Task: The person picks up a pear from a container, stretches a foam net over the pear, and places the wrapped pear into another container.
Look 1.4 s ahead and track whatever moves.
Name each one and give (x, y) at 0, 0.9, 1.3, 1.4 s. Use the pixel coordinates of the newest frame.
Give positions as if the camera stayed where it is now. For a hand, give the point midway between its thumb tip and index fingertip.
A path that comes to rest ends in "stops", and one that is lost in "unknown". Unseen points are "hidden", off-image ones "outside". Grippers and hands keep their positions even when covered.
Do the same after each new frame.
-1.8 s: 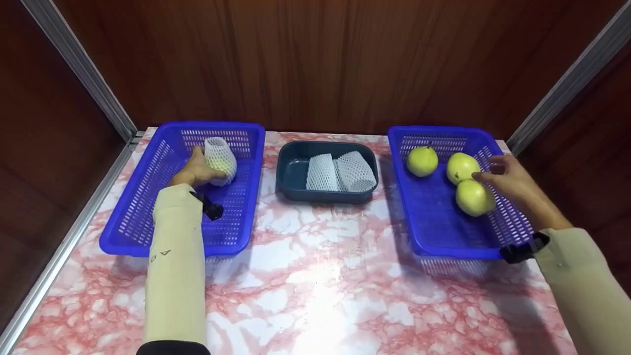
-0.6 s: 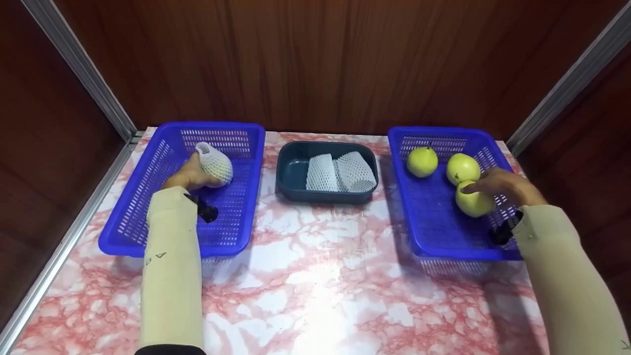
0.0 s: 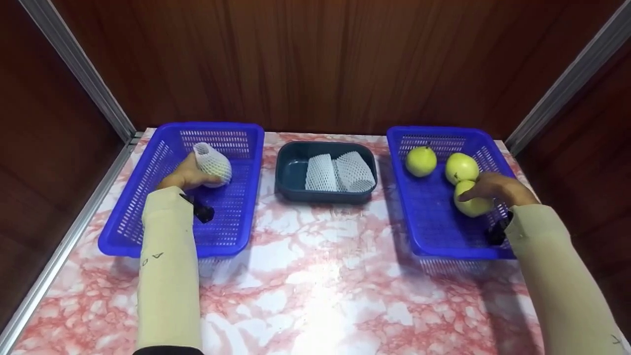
left hand: (219, 167) (190, 132) (194, 118) unknown

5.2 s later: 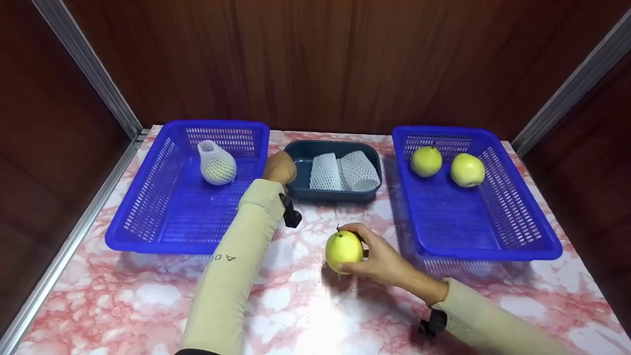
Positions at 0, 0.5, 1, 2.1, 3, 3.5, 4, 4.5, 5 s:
yellow-green pear: (344, 251) (340, 259) (337, 261) stops
white foam net sleeve: (360, 171) (360, 171) (360, 171) (360, 171) (360, 171) (356, 172) (353, 170) (349, 159) (344, 152)
left hand: (292, 170) (292, 170) (292, 169) (324, 143) (365, 169) (362, 169) (358, 157) (352, 147) (347, 139)
right hand: (343, 246) (339, 253) (339, 257) (339, 262) (337, 263) (338, 263) (338, 264) (340, 261) (356, 229)

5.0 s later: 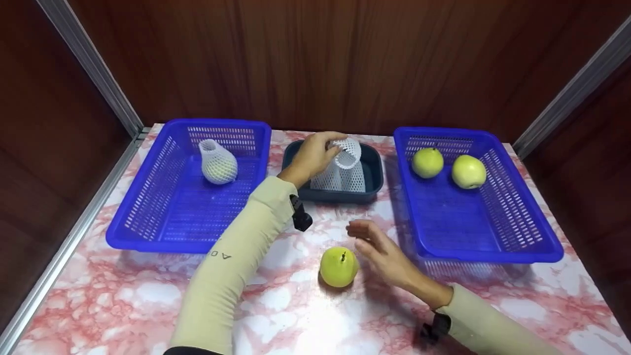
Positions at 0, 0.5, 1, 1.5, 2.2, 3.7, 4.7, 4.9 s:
white foam net sleeve: (346, 153) (347, 151) (354, 164) (357, 171) (358, 162) (360, 163) (354, 211) (352, 205)
left hand: (349, 139) (350, 140) (355, 158) (355, 166) (350, 168) (336, 164) (352, 189) (348, 187)
right hand: (357, 230) (364, 211) (364, 201) (364, 196) (376, 190) (384, 191) (370, 204) (375, 200)

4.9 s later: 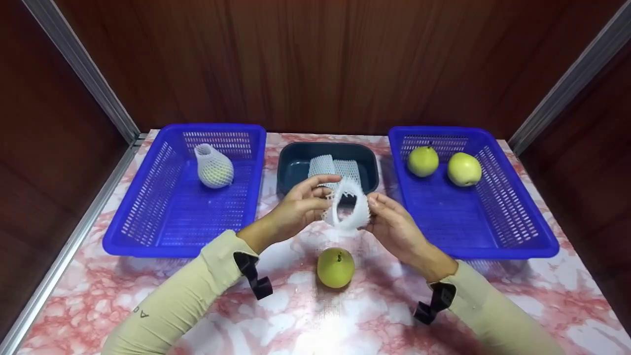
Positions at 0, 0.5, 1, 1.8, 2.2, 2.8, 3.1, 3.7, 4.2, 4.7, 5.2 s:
white foam net sleeve: (347, 205) (350, 215) (341, 242) (337, 251) (337, 252) (336, 254) (335, 261) stops
left hand: (342, 188) (335, 199) (326, 225) (328, 245) (329, 252) (337, 262) (334, 263) (333, 265) (337, 260) (334, 267) (339, 261)
right hand: (370, 200) (362, 209) (360, 236) (355, 243) (354, 247) (350, 257) (349, 259) (350, 264) (347, 259) (349, 264) (345, 257)

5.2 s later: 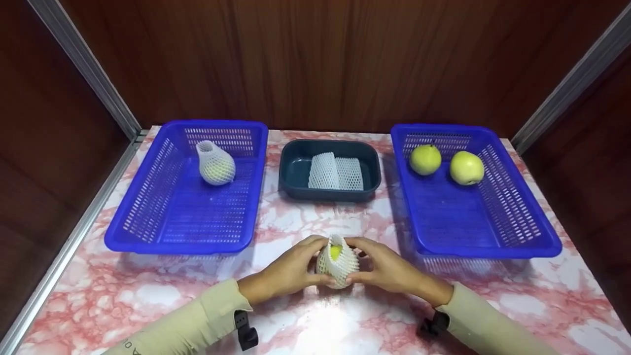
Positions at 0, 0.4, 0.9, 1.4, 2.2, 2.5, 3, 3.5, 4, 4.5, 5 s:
yellow-green pear: (337, 264) (338, 266) (338, 252) (343, 234) (341, 227) (342, 227) (343, 222) (345, 220) (346, 221) (344, 224) (339, 225)
white foam net sleeve: (337, 262) (338, 265) (338, 252) (343, 233) (341, 227) (342, 227) (343, 221) (345, 217) (346, 219) (344, 223) (339, 224)
left hand: (341, 259) (340, 260) (341, 244) (344, 222) (336, 218) (337, 218) (331, 213) (331, 215) (332, 217) (338, 220) (338, 221)
right hand: (347, 255) (348, 259) (350, 247) (359, 227) (366, 221) (360, 223) (365, 216) (367, 211) (366, 211) (361, 213) (358, 218)

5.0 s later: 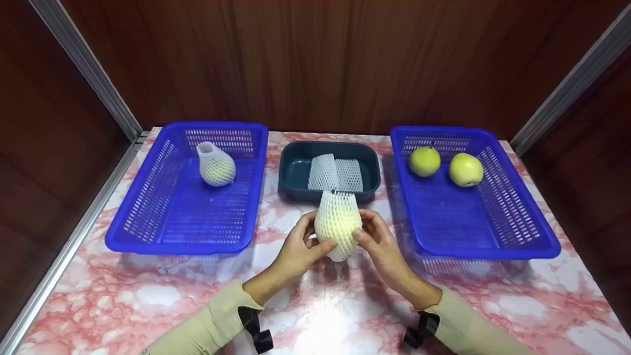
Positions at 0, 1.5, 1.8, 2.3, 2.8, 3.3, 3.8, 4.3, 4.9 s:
yellow-green pear: (338, 226) (337, 229) (335, 230) (330, 230) (304, 203) (257, 160) (198, 144) (174, 158) (181, 171)
white foam net sleeve: (338, 225) (337, 228) (335, 229) (330, 228) (303, 201) (255, 158) (196, 142) (173, 157) (180, 170)
left hand: (337, 221) (339, 225) (340, 226) (338, 227) (309, 201) (261, 157) (205, 138) (187, 152) (187, 167)
right hand: (358, 219) (357, 223) (355, 223) (358, 221) (378, 206) (420, 173) (467, 134) (495, 121) (489, 127)

